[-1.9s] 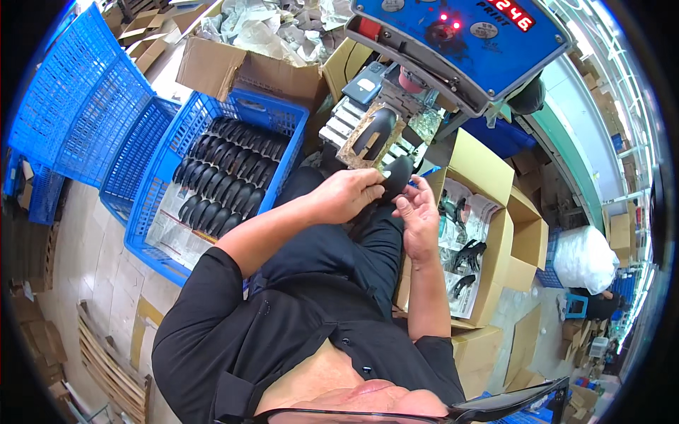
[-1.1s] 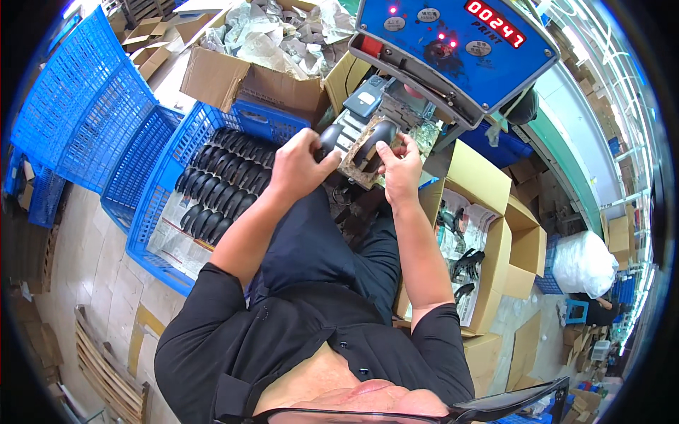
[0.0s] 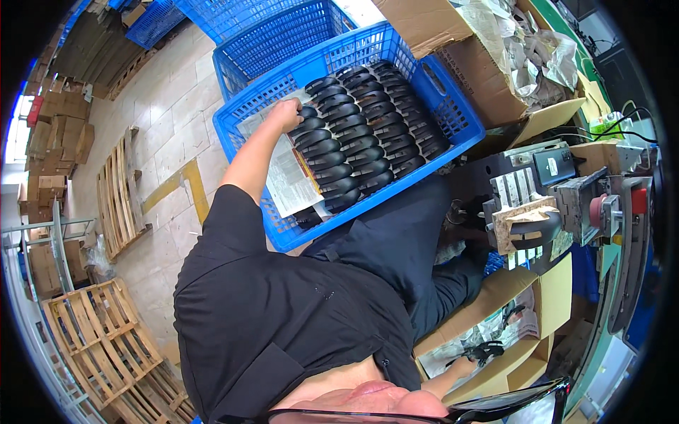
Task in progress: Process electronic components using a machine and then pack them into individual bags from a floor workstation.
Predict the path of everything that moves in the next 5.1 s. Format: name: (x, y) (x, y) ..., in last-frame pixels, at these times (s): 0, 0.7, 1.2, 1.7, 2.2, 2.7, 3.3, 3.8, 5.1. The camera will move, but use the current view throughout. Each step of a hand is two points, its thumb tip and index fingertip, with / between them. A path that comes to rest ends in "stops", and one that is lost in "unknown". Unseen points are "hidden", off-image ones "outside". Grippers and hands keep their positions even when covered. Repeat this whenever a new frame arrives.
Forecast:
black curved plastic shell: (536, 227) (536, 227) (536, 227) (538, 203) (369, 136) (291, 102) (301, 105) (293, 108) (293, 108)
black curved plastic shell: (477, 353) (483, 285) (497, 284) (543, 251) (534, 229) stops
black curved plastic shell: hidden hidden hidden hidden hidden hidden (490, 349) (490, 343) (487, 287)
left hand: (301, 120)/(297, 110) (439, 260)/(445, 243) (487, 276)/(483, 262) (531, 222)/(526, 195) (371, 149)/(359, 136) (286, 108)/(284, 101) (294, 111)/(296, 105) (355, 157)/(355, 152) (508, 277)/(522, 255)
right hand: (467, 358)/(473, 357) (477, 294)/(492, 280) (487, 287)/(499, 277) (539, 256)/(548, 248) (530, 285)/(541, 286) (484, 317)/(492, 319) (476, 338)/(479, 341) (489, 347)/(496, 341) (475, 300)/(485, 293)

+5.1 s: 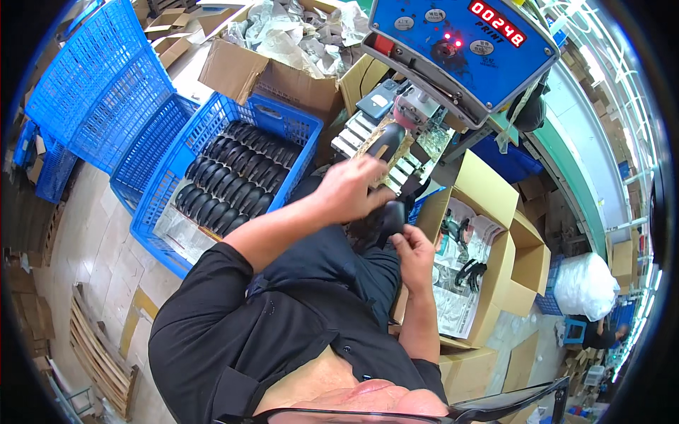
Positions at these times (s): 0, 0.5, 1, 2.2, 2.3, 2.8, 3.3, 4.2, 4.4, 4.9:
black curved plastic shell: (386, 143) (360, 129) (229, 194) (247, 265) (244, 262) hidden hidden hidden hidden (243, 276)
black curved plastic shell: (392, 219) (399, 150) (384, 151) (384, 151) (384, 151) (384, 151) (384, 151) (312, 153) (252, 190) (239, 263)
black curved plastic shell: hidden hidden hidden (478, 278) (478, 277) (404, 234) (394, 216) (383, 140) (388, 150) (388, 150)
left hand: (389, 194)/(384, 170) (364, 146)/(346, 137) (234, 206)/(222, 206) (243, 280)/(240, 275) (240, 277)/(236, 273) (328, 223)/(331, 188) (379, 228)/(375, 216) (310, 169)/(295, 163) (255, 202)/(243, 198) (232, 265)/(229, 262)
right hand: (394, 237)/(399, 226) (401, 161)/(413, 151) (455, 198)/(468, 192) (469, 276)/(473, 278) (469, 278)/(474, 274) (410, 248)/(409, 234) (393, 226)/(406, 210) (389, 146)/(405, 140) (439, 197)/(452, 190) (469, 284)/(481, 283)

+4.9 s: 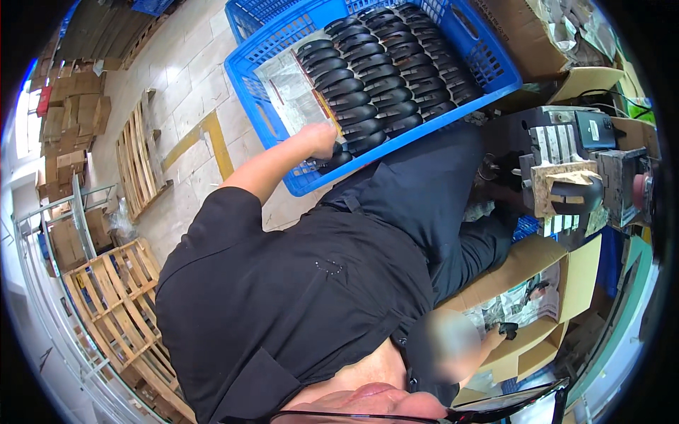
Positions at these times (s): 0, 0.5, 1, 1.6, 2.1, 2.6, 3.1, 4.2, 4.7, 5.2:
black curved plastic shell: (575, 195) (575, 195) (575, 195) (575, 195) (575, 195) (576, 156) (397, 87) (325, 137) hidden hidden
black curved plastic shell: (508, 330) (504, 327) (498, 331) (492, 261) (530, 265) (582, 209) (575, 184) stops
black curved plastic shell: hidden hidden hidden hidden hidden hidden hidden (531, 274) (529, 281) (521, 283)
left hand: (325, 151)/(323, 144) (327, 154)/(329, 152) (332, 140)/(326, 141) (498, 251)/(509, 234) (559, 235)/(566, 211) (567, 178)/(558, 148) (400, 102)/(384, 86) (327, 137)/(321, 128) (341, 131)/(330, 120) (367, 118)/(354, 110)
right hand: (499, 322)/(505, 329) (499, 321)/(499, 326) (504, 338)/(504, 327) (497, 281)/(486, 266) (517, 277)/(521, 270) (577, 220)/(581, 214) (565, 258)/(575, 262) (519, 275)/(536, 281) (522, 286)/(527, 289) (517, 282)/(527, 291)

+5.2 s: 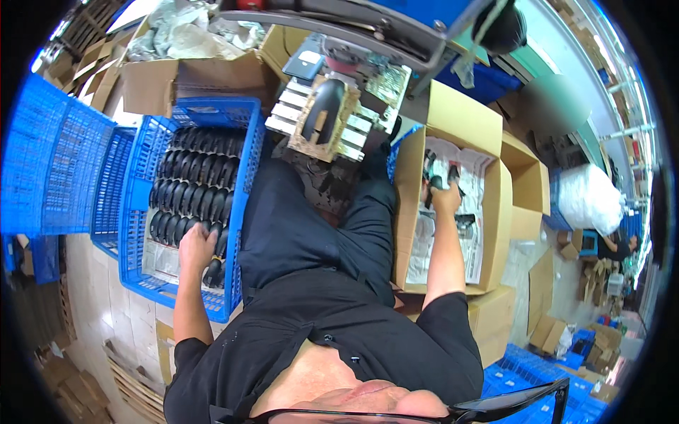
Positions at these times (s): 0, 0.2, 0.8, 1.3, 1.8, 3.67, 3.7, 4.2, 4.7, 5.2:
black curved plastic shell: (323, 110) (323, 110) (330, 101) (260, 136) (190, 223) (202, 269) stops
black curved plastic shell: (436, 185) (439, 199) (433, 202) (330, 112) (322, 114) (322, 114) (322, 114) (322, 114) (323, 99) (218, 166)
black curved plastic shell: hidden hidden hidden hidden hidden (319, 236) (318, 234) (347, 210) (374, 154) (319, 104)
left hand: (214, 234)/(204, 237) (228, 200)/(219, 201) (338, 120)/(317, 101) (269, 150)/(248, 147) (197, 228)/(184, 231) (315, 219)/(317, 229) (315, 216)/(317, 228) (306, 153)/(296, 145) (333, 113)/(309, 103) (230, 176)/(213, 176)
right hand: (433, 188)/(449, 182) (438, 201)/(448, 196) (434, 204)/(437, 196) (338, 117)/(351, 96) (422, 147)/(431, 136) (323, 244)/(325, 233) (322, 243)/(324, 232) (354, 222)/(357, 209) (377, 164)/(385, 150) (331, 109)/(344, 94)

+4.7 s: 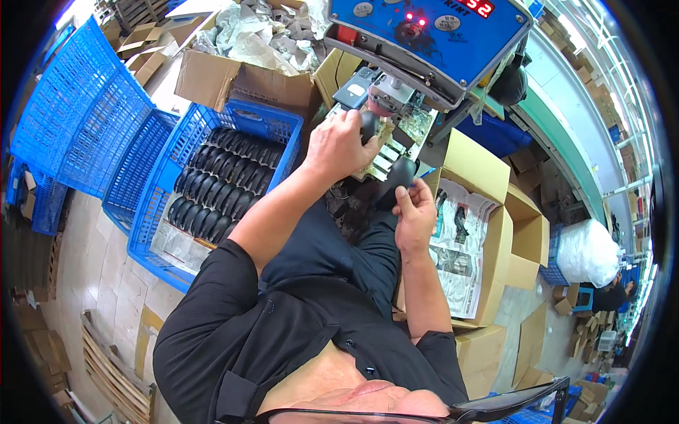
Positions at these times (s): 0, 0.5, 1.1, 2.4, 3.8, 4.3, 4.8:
black curved plastic shell: (367, 125) (263, 161) (201, 244) (198, 253) stops
black curved plastic shell: (398, 179) (358, 131) (391, 136) (391, 136) (377, 127) (304, 140) (187, 227)
black curved plastic shell: hidden hidden hidden (460, 227) (404, 178) (365, 131) (363, 137)
left hand: (373, 138)/(355, 126) (271, 173)/(255, 170) (197, 252)/(195, 248) (342, 260)/(346, 235) (382, 143)/(367, 125) (310, 152)/(290, 149) (190, 230)/(181, 227)
right hand: (400, 187)/(408, 178) (369, 135)/(381, 126) (453, 217)/(467, 210) (467, 224)/(475, 219) (407, 191)/(416, 175) (367, 134)/(387, 120) (473, 219)/(492, 211)

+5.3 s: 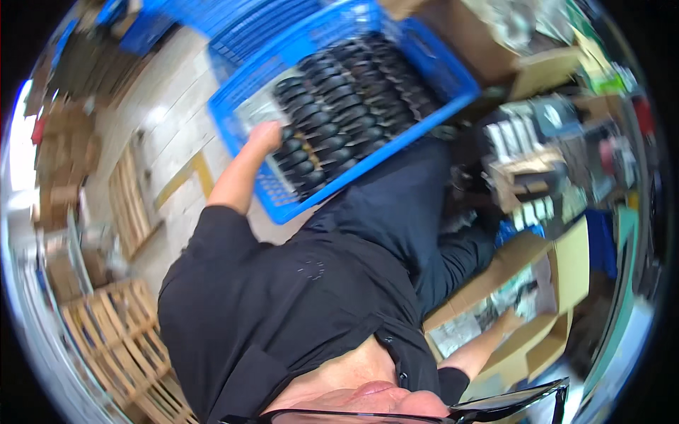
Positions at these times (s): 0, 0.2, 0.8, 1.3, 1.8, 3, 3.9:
black curved plastic shell: (534, 180) (534, 180) (534, 180) (534, 180) (534, 180) (330, 92) (276, 133)
black curved plastic shell: (523, 295) (529, 294) (523, 310) (467, 260) (476, 260) (534, 175) (534, 175)
newspaper sheet: (486, 313) (486, 313) (486, 313) (486, 313) (486, 313) (486, 313) (502, 314)
left hand: (273, 139)/(273, 137) (278, 141)/(274, 137) (343, 123)/(333, 119) (455, 243)/(458, 237) (487, 245)/(493, 224) (329, 107)/(314, 102) (267, 138)/(267, 132)
right hand: (513, 303)/(521, 312) (515, 295)/(533, 304) (518, 307)/(516, 302) (462, 269)/(463, 257) (462, 269)/(476, 259) (532, 247)/(546, 245) (436, 318)/(437, 314)

